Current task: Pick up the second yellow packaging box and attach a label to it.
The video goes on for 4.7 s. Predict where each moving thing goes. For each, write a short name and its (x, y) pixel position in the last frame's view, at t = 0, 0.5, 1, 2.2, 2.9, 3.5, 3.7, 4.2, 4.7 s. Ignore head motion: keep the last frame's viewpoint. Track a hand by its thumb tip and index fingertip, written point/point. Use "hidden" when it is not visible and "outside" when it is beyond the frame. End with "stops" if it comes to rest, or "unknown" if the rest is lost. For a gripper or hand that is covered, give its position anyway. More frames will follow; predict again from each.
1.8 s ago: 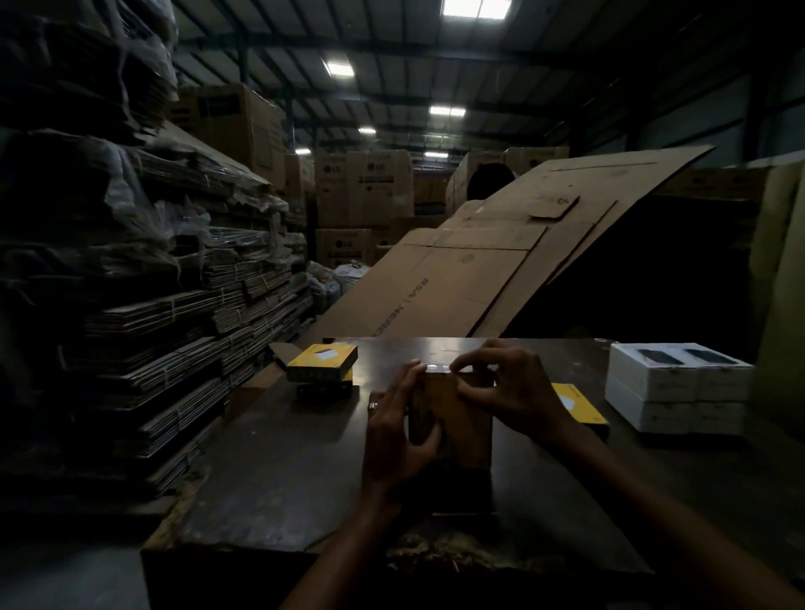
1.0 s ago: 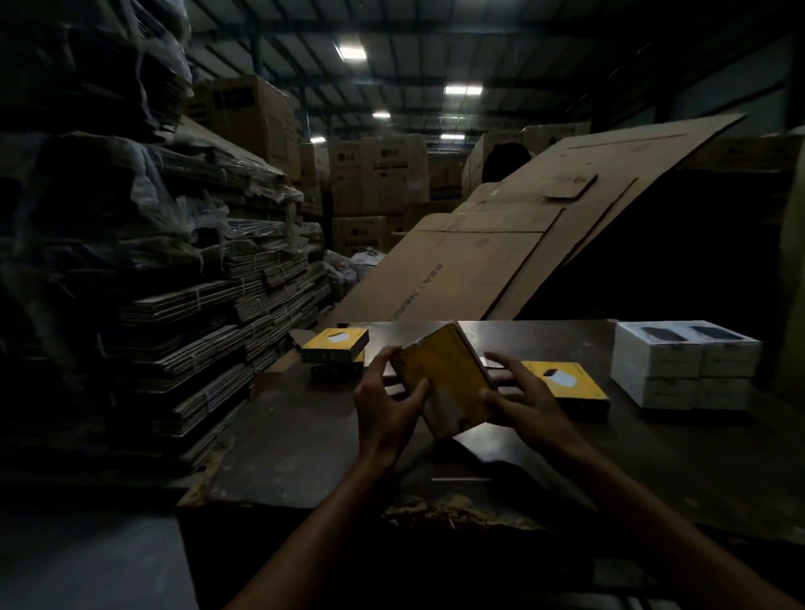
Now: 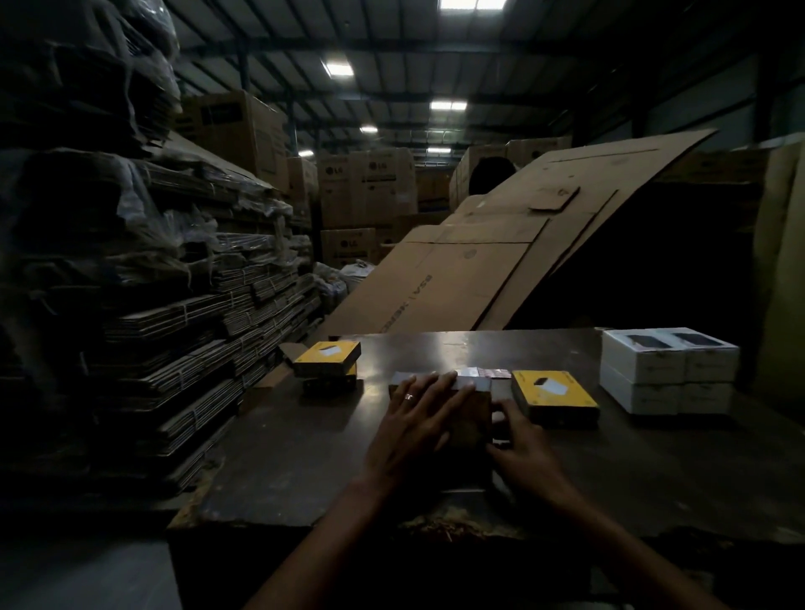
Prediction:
yellow packaging box: (453, 428) (452, 399) stops
left hand: (441, 436)/(463, 380) (424, 420)/(438, 354) (432, 403)/(427, 353) (445, 394)/(432, 349) (442, 392)/(432, 345) (442, 393)/(431, 347) (448, 396)/(433, 350) stops
right hand: (478, 445)/(478, 413) (473, 391)/(469, 356) (452, 386)/(454, 357) (458, 362)/(454, 362) (471, 363)/(457, 352) (456, 353)/(459, 352) (451, 369)/(449, 354) (461, 347)/(456, 340) (450, 355)/(450, 358)

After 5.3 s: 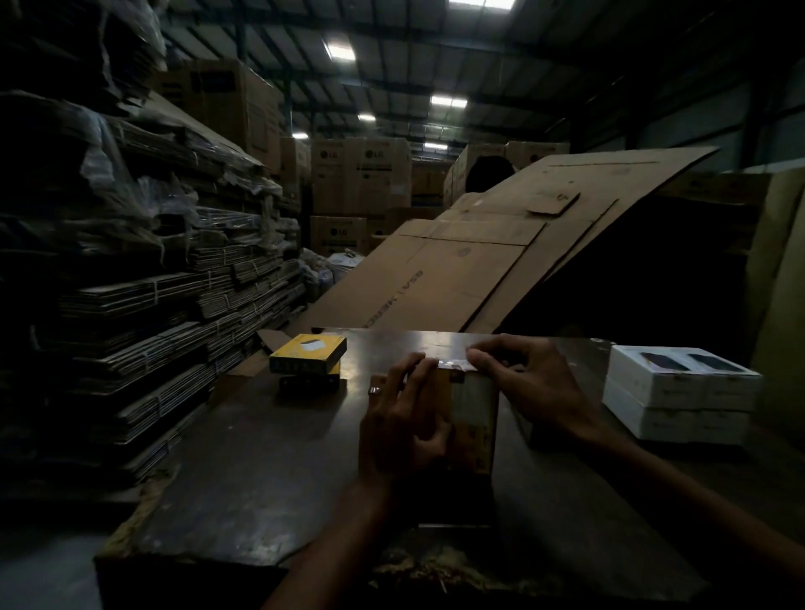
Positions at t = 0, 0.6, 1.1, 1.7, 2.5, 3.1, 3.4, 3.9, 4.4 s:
right hand: (469, 353)/(467, 352) (460, 359)/(463, 365) (479, 357)/(475, 361) (479, 364)/(474, 357) (466, 365)/(465, 357) (461, 379)/(461, 364) (456, 382)/(456, 359) (460, 368)/(454, 355) (462, 371)/(456, 354)

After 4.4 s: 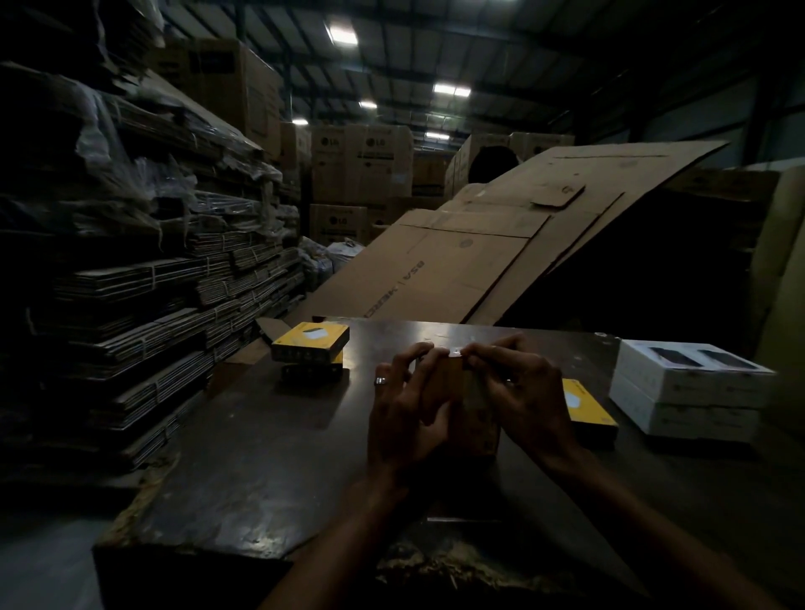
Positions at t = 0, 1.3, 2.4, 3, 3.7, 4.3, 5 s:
yellow packaging box: (458, 405) (461, 404) (463, 404) (462, 403) (479, 424) (481, 460) (549, 390)
left hand: (448, 408)/(442, 348) (449, 407)/(444, 347) (455, 408)/(446, 345) (453, 408)/(444, 346) (467, 443)/(447, 384) (444, 496)/(443, 448) (537, 440)/(519, 380)
right hand: (473, 362)/(467, 345) (489, 351)/(480, 339) (483, 367)/(480, 351) (489, 374)/(479, 353) (524, 398)/(533, 396) (526, 487)/(525, 455) (570, 437)/(571, 391)

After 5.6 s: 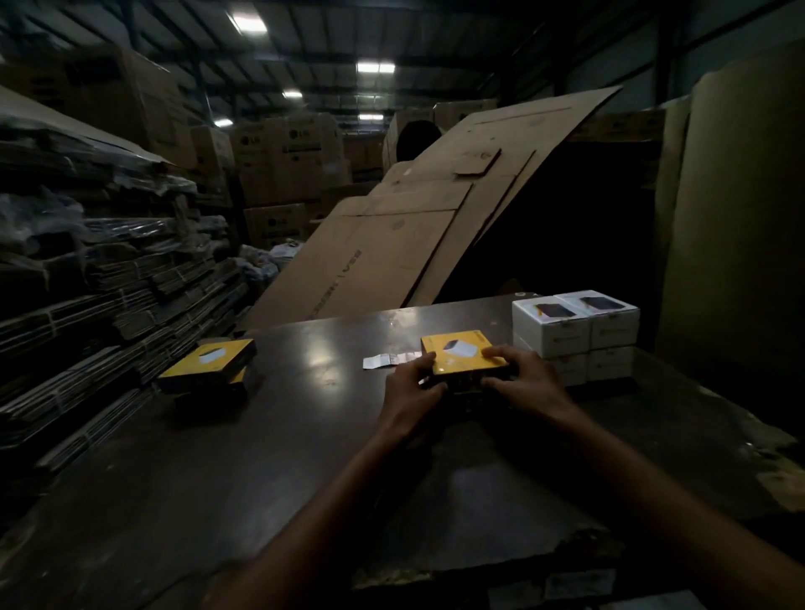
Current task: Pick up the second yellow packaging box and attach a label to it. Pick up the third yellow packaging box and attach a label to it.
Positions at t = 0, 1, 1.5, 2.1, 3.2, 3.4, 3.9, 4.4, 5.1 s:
yellow packaging box: (463, 356) (462, 359) (464, 359) (463, 357) (483, 356) stops
yellow packaging box: (208, 363) (208, 363) (208, 363) (208, 363) (206, 362) (217, 359) (215, 360) (211, 375) (245, 402)
yellow packaging box: (214, 391) (214, 391) (214, 391) (214, 391) (214, 391) (204, 385) (198, 386) (180, 412) (185, 480)
left hand: (449, 392)/(434, 355) (444, 397)/(442, 362) (443, 397)/(433, 360) (444, 409)/(425, 361) (178, 398)/(182, 376) (172, 382)/(180, 364) (185, 387)/(180, 364) (184, 417)/(176, 384) (197, 436)/(206, 418)
right hand: (485, 383)/(483, 349) (491, 393)/(486, 349) (492, 393)/(485, 351) (483, 387)/(490, 343) (224, 402)/(231, 376) (209, 394)/(220, 359) (202, 399)/(213, 358) (204, 426)/(222, 380) (249, 427)/(255, 412)

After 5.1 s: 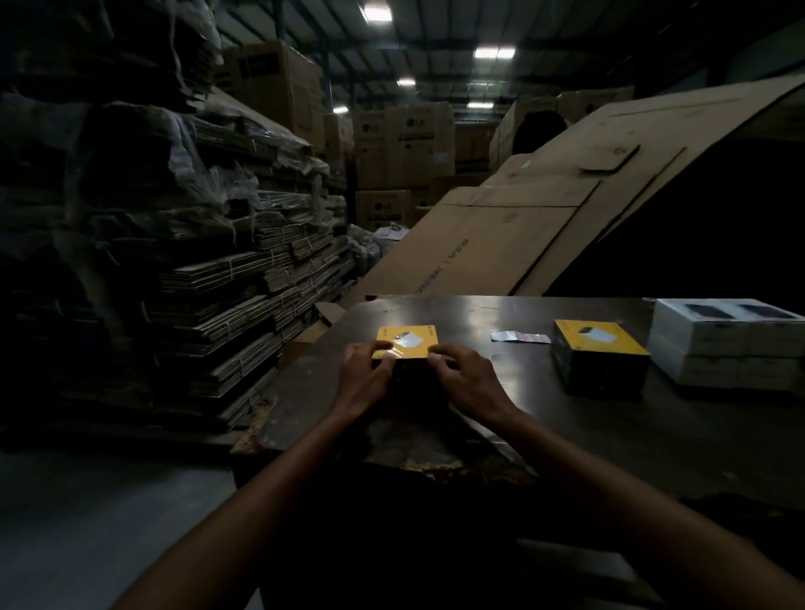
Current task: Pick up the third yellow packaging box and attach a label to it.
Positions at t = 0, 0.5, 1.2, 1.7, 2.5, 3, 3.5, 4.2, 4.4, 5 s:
yellow packaging box: (406, 346) (414, 340) (501, 327) (539, 364) stops
left hand: (387, 359)/(390, 348) (402, 346)/(390, 335) (481, 311)/(464, 278) (522, 360)/(504, 302) (515, 345)/(521, 310) (515, 346)/(518, 305) (522, 344)/(524, 312) (521, 345)/(523, 311) (522, 345)/(524, 310) (525, 338)/(526, 312)
right hand: (431, 359)/(429, 350) (413, 378)/(430, 338) (525, 336)/(530, 293) (559, 359)/(561, 319) (547, 337)/(547, 313) (545, 327)/(542, 320) (546, 324)/(548, 322) stops

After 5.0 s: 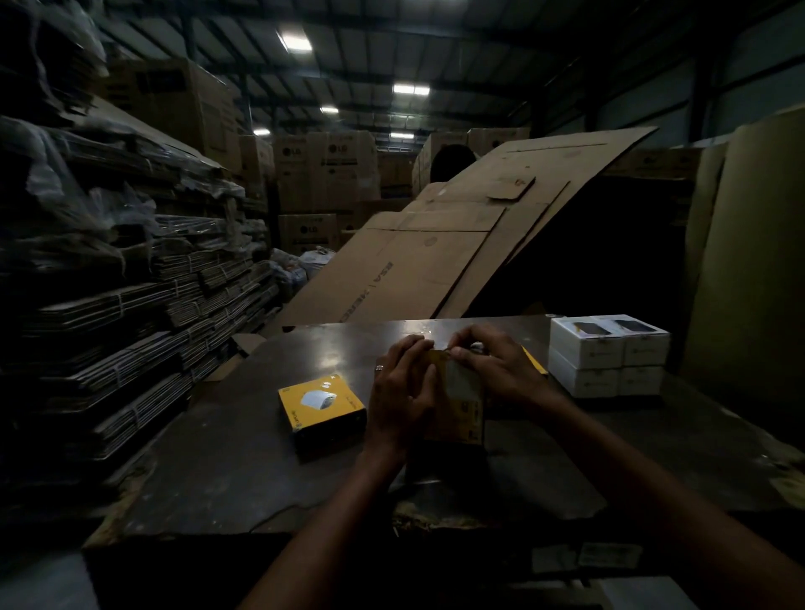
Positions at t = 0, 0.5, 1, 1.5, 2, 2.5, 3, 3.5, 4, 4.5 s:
right hand: (451, 350)/(447, 350) (474, 335)/(472, 332) (460, 344)/(461, 325) (451, 352)/(443, 341) (458, 341)/(447, 352) (450, 358)/(441, 349) (467, 349)/(446, 347) (464, 322)/(457, 332) (480, 315)/(449, 346) (490, 319)/(446, 349)

